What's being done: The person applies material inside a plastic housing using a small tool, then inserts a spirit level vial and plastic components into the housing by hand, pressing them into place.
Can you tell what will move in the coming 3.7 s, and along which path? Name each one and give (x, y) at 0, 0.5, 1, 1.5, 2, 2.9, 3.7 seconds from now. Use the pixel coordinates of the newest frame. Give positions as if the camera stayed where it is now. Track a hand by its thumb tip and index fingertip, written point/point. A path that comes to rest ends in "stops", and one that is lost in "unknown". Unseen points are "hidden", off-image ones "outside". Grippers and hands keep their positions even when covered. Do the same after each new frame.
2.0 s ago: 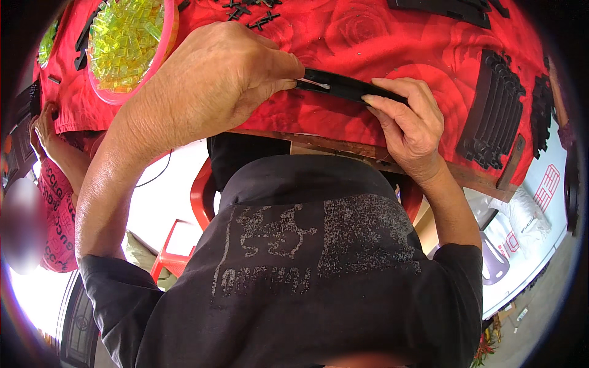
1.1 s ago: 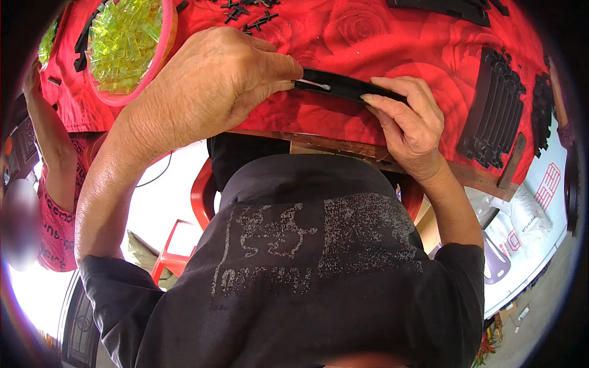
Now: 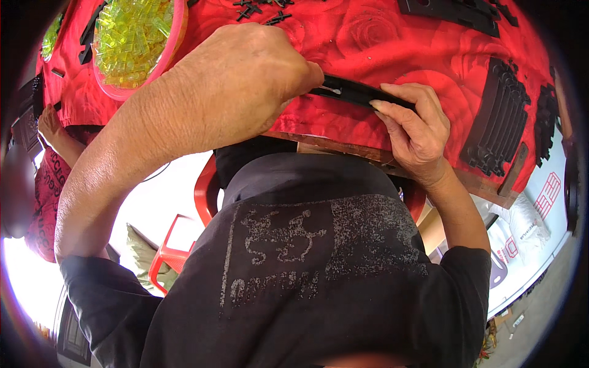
small silver wrench: (320, 87) (331, 88) (341, 91) (280, 55) (360, 61) (307, 123) (323, 103)
long black plastic housing: (357, 93) (359, 96) (360, 93) (346, 78) (384, 83) (372, 91) (365, 99)
left hand: (292, 88)/(306, 73) (300, 87)/(309, 77) (298, 93)/(308, 81) (273, 72)/(278, 56) (348, 68)/(350, 60) (297, 133)/(302, 118) (304, 110)/(308, 96)
right hand: (378, 112)/(381, 101) (380, 112)/(381, 102) (382, 109)/(382, 101) (385, 104)/(383, 96) (382, 121)/(390, 106) (391, 97)/(394, 87) (370, 113)/(377, 100)

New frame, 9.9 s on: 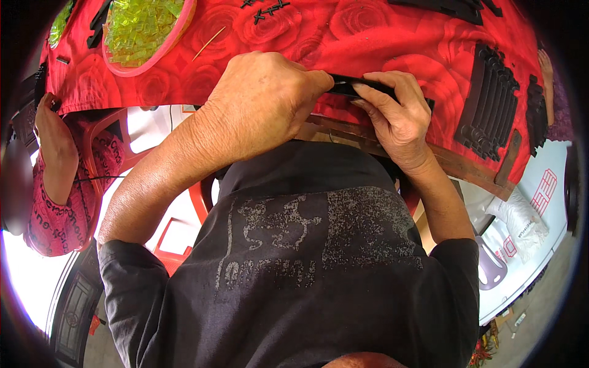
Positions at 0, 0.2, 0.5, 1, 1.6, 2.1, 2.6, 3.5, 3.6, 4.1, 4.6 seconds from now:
small silver wrench: (336, 83) (333, 81) (334, 84) (336, 83) (336, 80) (336, 83) (341, 84) (333, 76) (332, 75) (327, 71) (334, 75)
long black plastic housing: (371, 88) (371, 89) (371, 89) (372, 89) (373, 88) (373, 88) (373, 90) (374, 92) (374, 91) (360, 81) (363, 82)
left hand: (309, 93)/(322, 81) (301, 92)/(319, 79) (300, 94)/(324, 80) (302, 92)/(327, 78) (299, 88)/(326, 75) (300, 93)/(325, 78) (303, 98)/(327, 81) (315, 114)/(325, 90) (324, 117)/(324, 92) (309, 88)/(314, 74) (316, 76)/(327, 68)
right hand: (358, 102)/(361, 86) (357, 101)/(363, 86) (358, 101)/(364, 86) (357, 100)/(367, 88) (358, 100)/(365, 87) (357, 101)/(366, 89) (357, 102)/(365, 89) (354, 104)/(362, 90) (354, 104)/(362, 90) (365, 92)/(371, 79) (366, 90)/(378, 74)

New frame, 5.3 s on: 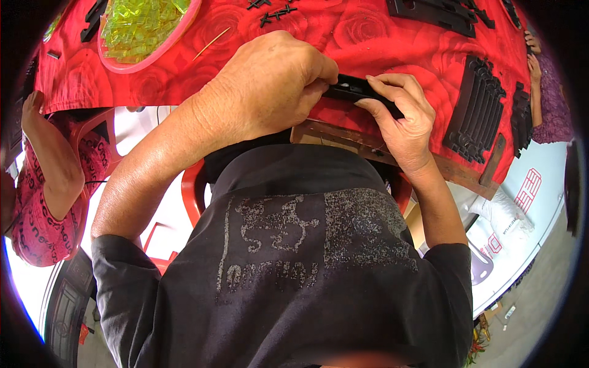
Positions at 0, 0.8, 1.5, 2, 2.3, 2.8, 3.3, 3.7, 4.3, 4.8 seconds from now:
long black plastic housing: (359, 91) (359, 92) (369, 95) stops
left hand: (316, 82)/(328, 76) (316, 85)/(329, 78) (316, 90)/(329, 83) (309, 89)/(325, 82) (309, 87)/(325, 80) (312, 89)/(326, 83) (311, 88)/(324, 81) (318, 89)/(328, 86) (319, 91)/(328, 87) (313, 93)/(323, 87)
right hand: (360, 100)/(371, 81) (357, 103)/(369, 83) (356, 107)/(365, 90) (355, 106)/(363, 92) stops

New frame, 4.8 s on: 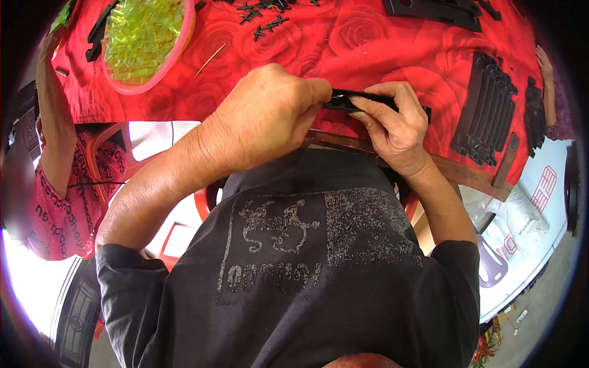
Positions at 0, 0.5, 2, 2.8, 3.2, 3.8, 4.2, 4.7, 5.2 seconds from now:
small silver wrench: (332, 97) (252, 45) (254, 51) stops
long black plastic housing: (370, 102) (349, 96) (353, 145) (364, 155) (403, 131) (515, 124) (515, 118) (513, 130) (513, 130)
long black plastic housing: (433, 14) (433, 14) (433, 14) (433, 14) (433, 14) (433, 14) (433, 14) (429, 12) (395, 29)
left hand: (312, 104)/(322, 97) (244, 66)/(262, 44) (323, 150)/(344, 136) (339, 157)/(362, 143) (344, 133)/(371, 74) (312, 80)/(317, 68) (313, 79)/(316, 69) (312, 78)/(316, 70) (305, 67)/(311, 54)
right hand: (355, 114)/(358, 100) (361, 106)/(374, 96) (351, 143)/(349, 127) (364, 164)/(360, 140) (392, 145)/(410, 118) (508, 118)/(518, 118) (509, 94)/(525, 95) (444, 24)/(451, 7) (409, 47)/(420, 36)

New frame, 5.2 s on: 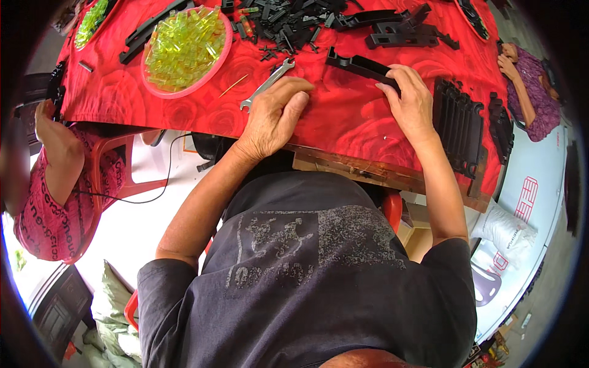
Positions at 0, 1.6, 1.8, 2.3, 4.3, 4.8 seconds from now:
long black plastic housing: (370, 70) (355, 112) (359, 111) (351, 111) (346, 110) (341, 110)
left hand: (306, 99)/(309, 90) (224, 38)/(216, 40) (220, 42)/(210, 42) (213, 45)/(209, 42) (335, 108)/(339, 96) (326, 120)/(332, 99)
right hand: (382, 85)/(390, 75) (358, 116)/(357, 91) (356, 113)/(359, 86) (348, 112)/(348, 86) (340, 117)/(346, 91) (335, 117)/(344, 92)

